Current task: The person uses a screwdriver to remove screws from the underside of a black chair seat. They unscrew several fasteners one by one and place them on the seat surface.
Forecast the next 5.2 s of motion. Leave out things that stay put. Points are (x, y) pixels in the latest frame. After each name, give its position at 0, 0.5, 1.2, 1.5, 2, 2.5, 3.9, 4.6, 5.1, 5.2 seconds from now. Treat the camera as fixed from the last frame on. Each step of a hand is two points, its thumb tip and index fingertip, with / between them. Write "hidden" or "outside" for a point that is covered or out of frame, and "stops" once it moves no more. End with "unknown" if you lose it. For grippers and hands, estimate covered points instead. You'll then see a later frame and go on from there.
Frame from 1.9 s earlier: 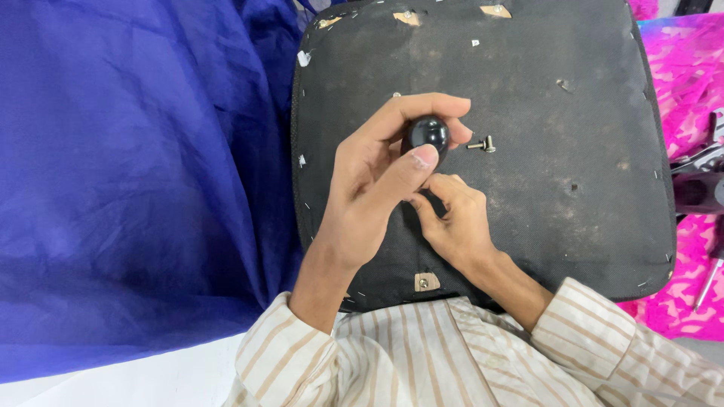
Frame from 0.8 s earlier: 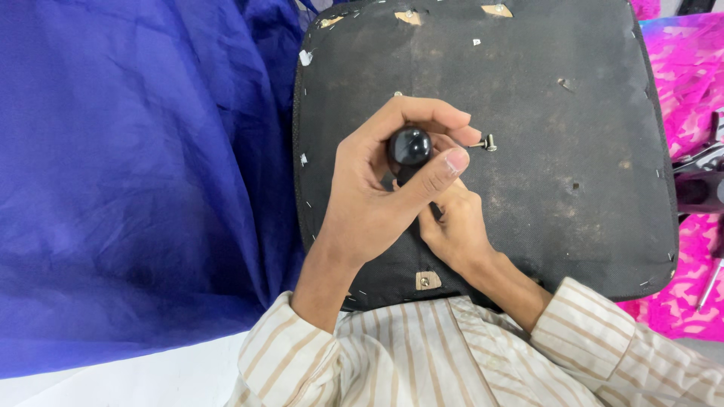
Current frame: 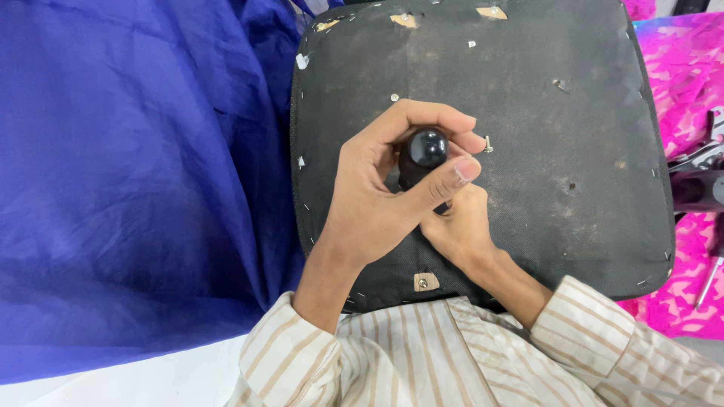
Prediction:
left hand: (472, 169)/(462, 141) (465, 162)/(461, 139) (471, 165)/(461, 139) (457, 158)/(462, 126) (465, 162)/(468, 136) (470, 164)/(472, 130) (471, 159)/(472, 137) (472, 163)/(474, 136) (468, 158)/(467, 131) (463, 155)/(462, 129)
right hand: (416, 199)/(419, 187) (421, 200)/(405, 184) (417, 201)/(417, 198) (418, 203)/(402, 185) (413, 198)/(419, 190) (422, 199)/(410, 186) (412, 202)/(412, 176) (424, 198)/(418, 195) (412, 187)/(417, 177) (417, 185)/(420, 180)

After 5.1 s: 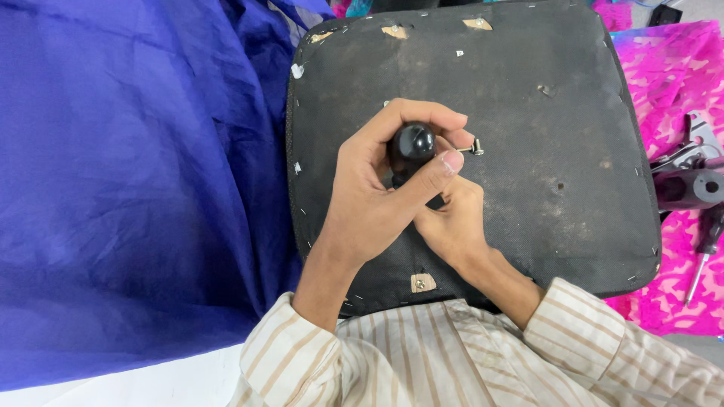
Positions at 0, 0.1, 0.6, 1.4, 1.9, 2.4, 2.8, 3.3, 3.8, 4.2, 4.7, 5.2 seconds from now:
black-handled screwdriver: (412, 151) (409, 148) (405, 142) (401, 154) (402, 165) (390, 160) (414, 160) (372, 158) (404, 167) (379, 169) (386, 162) (377, 170)
small silver screw: hidden hidden hidden (397, 225) (393, 238) (391, 243) (389, 246) (388, 250) (395, 248) (388, 249) (390, 241) (386, 246)
left hand: (456, 159)/(455, 134) (451, 156)/(450, 132) (448, 153)/(444, 128) (420, 143)/(410, 110) (411, 133)/(427, 87) (431, 139)/(380, 78) (411, 154)/(416, 103) (407, 125)/(394, 84) (400, 158)/(389, 98) (412, 158)/(361, 123) (401, 145)/(392, 99) (385, 136)/(387, 81)
right hand: (405, 192)/(409, 183) (410, 190)/(412, 186) (407, 195)/(398, 178) (422, 185)/(420, 135) (481, 117)/(452, 78) (455, 187)/(425, 107) (499, 123)/(433, 39) (500, 157)/(400, 69) (499, 113)/(415, 31) (525, 121)/(451, 44) (409, 211)/(404, 171) (409, 228)/(403, 174)

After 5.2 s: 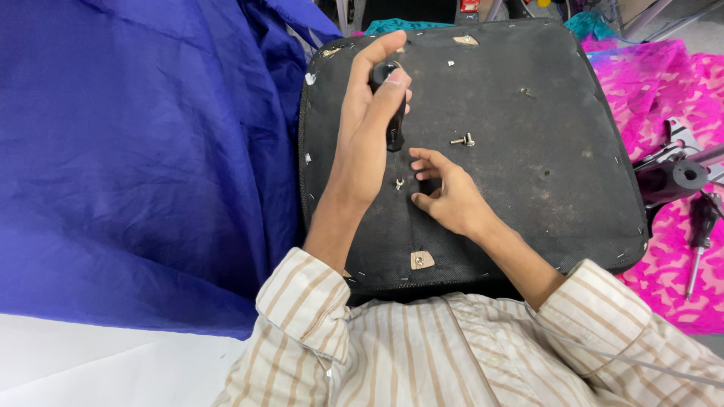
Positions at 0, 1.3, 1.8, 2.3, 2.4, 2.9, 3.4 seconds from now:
black-handled screwdriver: (393, 115) (366, 114) (374, 119) (397, 109) (400, 112) (399, 117) (395, 120)
left hand: (401, 81)/(402, 42) (408, 79)/(382, 92) (343, 72)/(378, 60) (432, 85)/(402, 59) (443, 99)/(399, 64) (398, 88)/(410, 59) (460, 106)/(398, 78)
right hand: (415, 202)/(409, 154) (408, 199)/(408, 161) (407, 200)/(407, 162) (406, 200)/(406, 163) (407, 200)/(405, 164) (406, 200)/(404, 165) (396, 197)/(402, 176)

